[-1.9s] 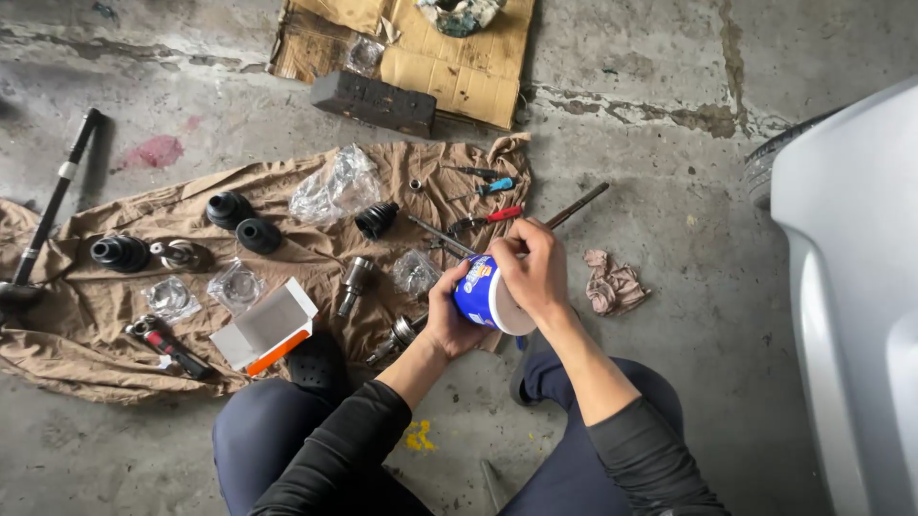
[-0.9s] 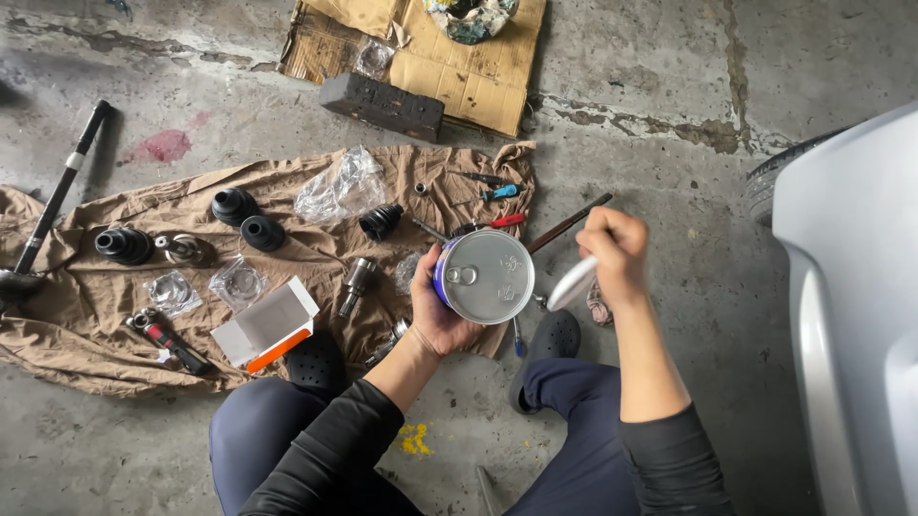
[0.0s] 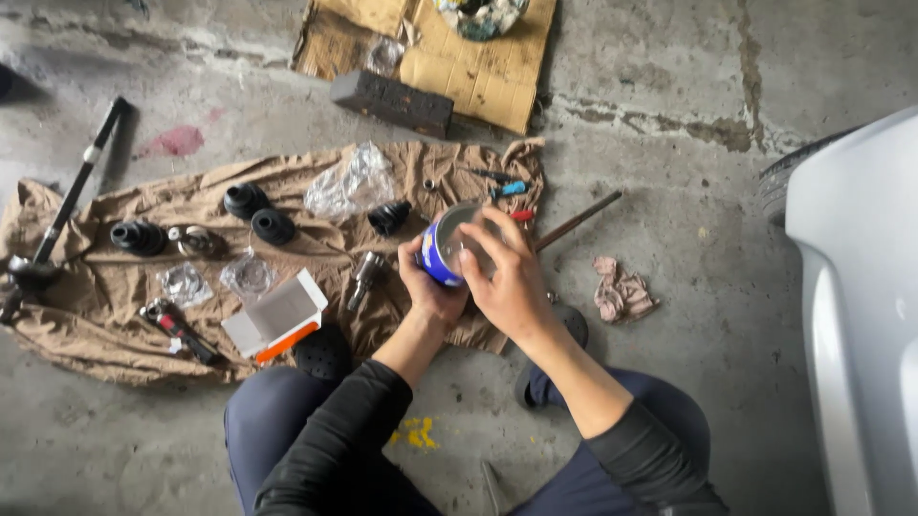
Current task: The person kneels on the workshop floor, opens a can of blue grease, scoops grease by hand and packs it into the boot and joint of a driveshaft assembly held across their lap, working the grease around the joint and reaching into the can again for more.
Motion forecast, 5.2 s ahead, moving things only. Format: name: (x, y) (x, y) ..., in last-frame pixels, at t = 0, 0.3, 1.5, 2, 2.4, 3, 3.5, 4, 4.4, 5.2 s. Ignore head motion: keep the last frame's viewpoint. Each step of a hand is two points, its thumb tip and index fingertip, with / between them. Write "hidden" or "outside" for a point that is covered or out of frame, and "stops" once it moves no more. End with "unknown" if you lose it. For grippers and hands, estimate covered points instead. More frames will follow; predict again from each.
blue grease can: (446, 248) (442, 243) (439, 243) (455, 249) (459, 264) (455, 281) (424, 238) (418, 238) (423, 239) (417, 244)
metal pull-tab lid: (462, 238) (459, 232) (458, 236) (475, 244) (472, 255) (471, 271) (433, 239) stops
left hand: (416, 238)/(444, 212) (410, 237)/(436, 206) (403, 236)/(429, 205) (428, 230)/(460, 210) (442, 236)/(482, 237) (445, 240)/(477, 261) (395, 230)/(436, 229) (391, 236)/(429, 221) (395, 231)/(427, 229) (395, 236)/(421, 230)
right hand: (464, 254)/(467, 228) (448, 255)/(461, 237) (468, 258)/(474, 229) (476, 269)/(482, 254) (467, 276)/(476, 237) (442, 305)/(473, 252) (413, 269)/(442, 242) (410, 272)/(432, 233) (411, 267)/(434, 232) (412, 261)/(434, 232)

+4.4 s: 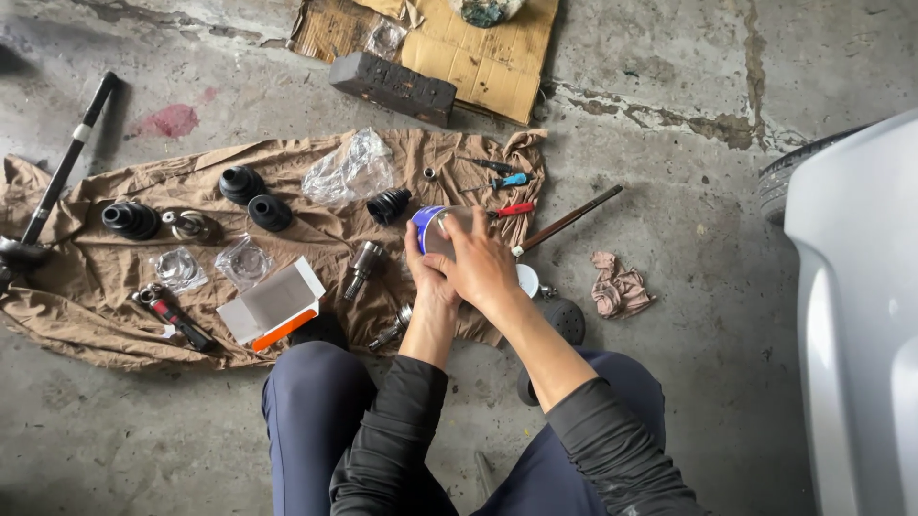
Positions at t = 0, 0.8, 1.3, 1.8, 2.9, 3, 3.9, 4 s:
metal pull-tab lid: (446, 234) (437, 235) (452, 230) (453, 235) (465, 234) (466, 234) (522, 219) (536, 220)
left hand: (406, 223)/(439, 223) (405, 228)/(430, 222) (406, 222)/(436, 213) (406, 223)/(435, 212) (392, 225)/(422, 202) (391, 227)/(420, 201) (387, 228)/(420, 198) (391, 226)/(428, 198)
right hand: (424, 261)/(448, 226) (424, 255)/(447, 226) (436, 249)/(455, 219) (450, 244)/(463, 239) (466, 260)/(473, 262) (468, 260)/(475, 264) (557, 223)/(556, 222) (575, 209)/(553, 195)

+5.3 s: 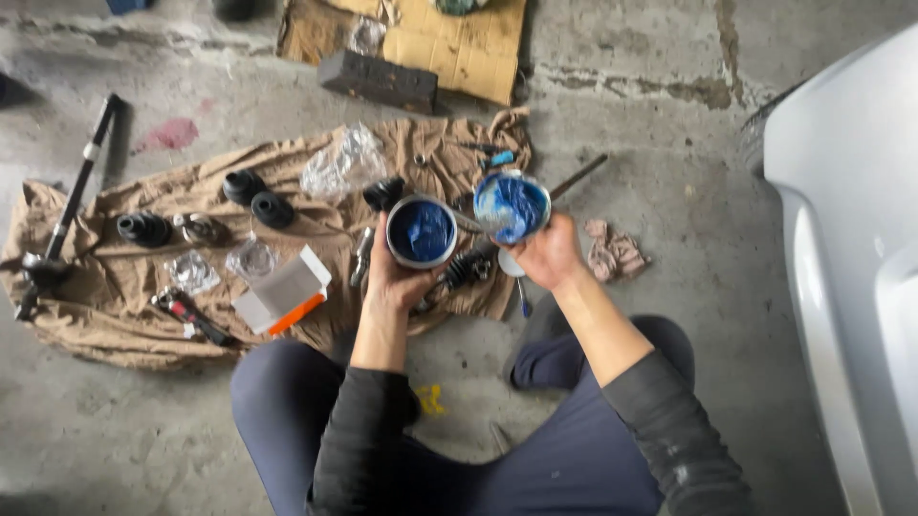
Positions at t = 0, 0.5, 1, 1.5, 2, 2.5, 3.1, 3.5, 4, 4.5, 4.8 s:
blue grease can: (422, 232) (448, 229) (443, 230) (455, 214) (517, 217) (535, 207) (543, 212) stops
metal pull-tab lid: (511, 206) (501, 181) (503, 174) (499, 161) (537, 182) (555, 212) (531, 213) (492, 229) (458, 226) (447, 246) (447, 249)
left hand: (380, 214)/(418, 206) (421, 215)/(455, 213) (418, 214)/(446, 218) (430, 201)/(460, 201) (500, 197)/(527, 198) (519, 192)/(541, 202) (504, 172)/(511, 202) (468, 194)/(477, 216) (421, 194)/(458, 206) (428, 215)/(449, 222) (431, 217)/(448, 227)
right hand: (540, 205)/(508, 196) (525, 172)/(500, 166) (522, 167)/(497, 162) (518, 149)/(490, 148) (557, 179)/(536, 174) (573, 210)/(554, 202) (548, 197)/(522, 196) (509, 208)/(490, 201) (475, 204)/(461, 195) (462, 217)/(448, 223) (458, 223)/(449, 227)

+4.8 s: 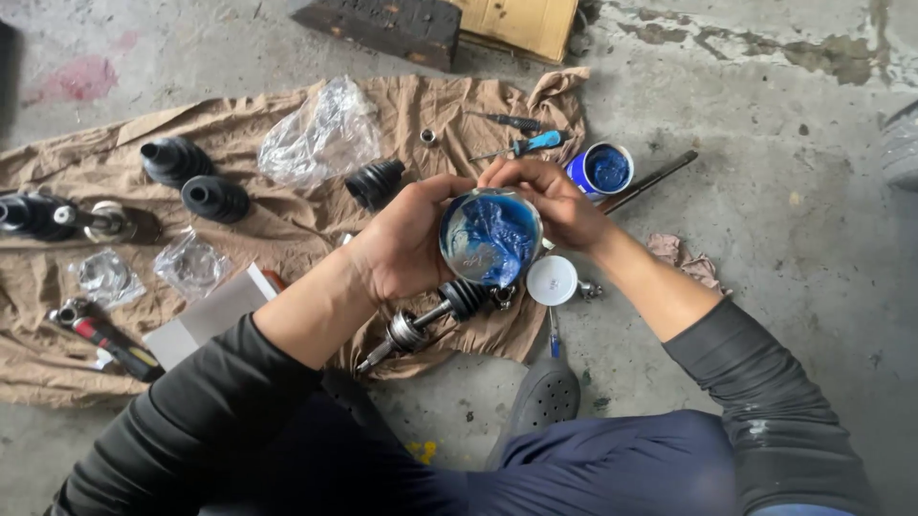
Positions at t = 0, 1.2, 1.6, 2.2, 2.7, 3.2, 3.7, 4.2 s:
metal pull-tab lid: (489, 238) (483, 257) (497, 257) (478, 244) (478, 241) (472, 216) (457, 182) (433, 145)
left hand: (466, 181)/(496, 201) (462, 191)/(500, 206) (471, 194)/(504, 215) (453, 176)/(483, 193) (455, 181)/(482, 198) (428, 167)/(461, 174) (403, 154)/(443, 152) (385, 133)/(410, 134)
right hand: (512, 194)/(493, 198) (616, 205)/(489, 211) (603, 209)/(479, 214) (569, 189)/(454, 207) (563, 187)/(461, 223) (575, 172)/(473, 211) (569, 152)/(483, 161) (548, 147)/(482, 157)

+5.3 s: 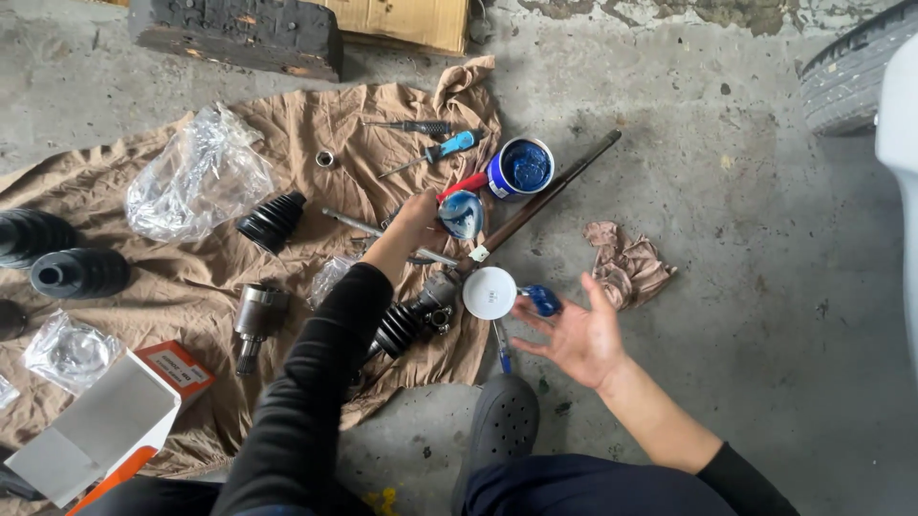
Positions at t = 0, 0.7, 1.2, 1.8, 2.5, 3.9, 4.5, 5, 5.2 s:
metal pull-tab lid: (460, 215) (439, 216) stops
driveshaft with boot and joint: (462, 268) (462, 257) (442, 256) (38, 339) outside outside outside outside outside
left hand: (434, 189)/(447, 198) (485, 257)/(473, 246) (470, 254)/(446, 259) (110, 280)/(122, 334) outside outside outside/(3, 197) outside/(1, 186) outside/(4, 182)
right hand: (589, 273)/(530, 293) (543, 257)/(481, 300) (633, 241)/(562, 282) (496, 237)/(457, 250) (349, 304)/(338, 284) (339, 278)/(315, 243) (342, 266)/(325, 233) (337, 278)/(321, 240) (331, 281)/(311, 235)

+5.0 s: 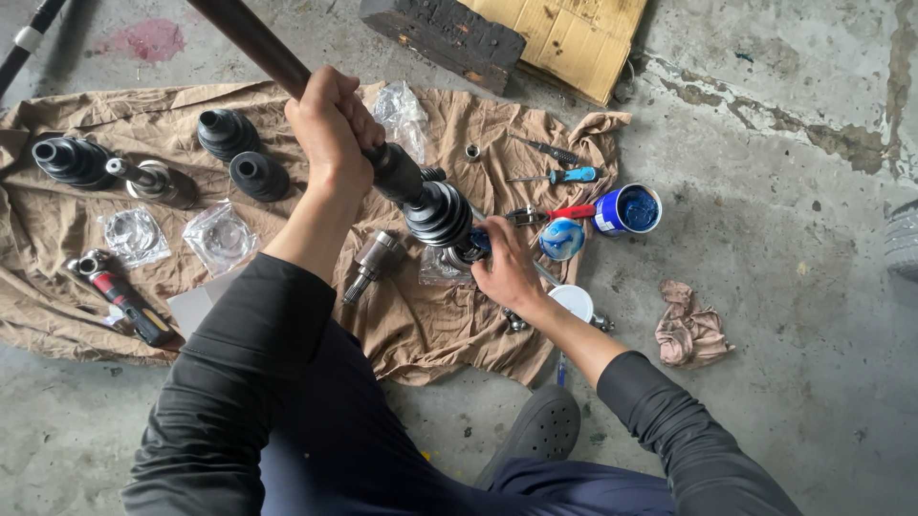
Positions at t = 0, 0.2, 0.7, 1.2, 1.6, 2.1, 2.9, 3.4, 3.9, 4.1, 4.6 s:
left hand: (341, 77)/(342, 101) (339, 75)/(344, 99) (335, 71)/(339, 93) (323, 71)/(323, 98) (317, 69)/(315, 101) (319, 69)/(317, 98) (326, 67)/(320, 97) (327, 69)/(324, 95) (328, 68)/(332, 89) stops
right hand: (480, 262)/(482, 226) (476, 263)/(477, 218) (499, 262)/(493, 246) (483, 273)/(483, 212) (500, 293)/(494, 249) (480, 278)/(475, 228) (509, 253)/(484, 222) (511, 259)/(490, 237) (501, 270)/(478, 253) (498, 278)/(487, 233) (501, 268)/(486, 233)

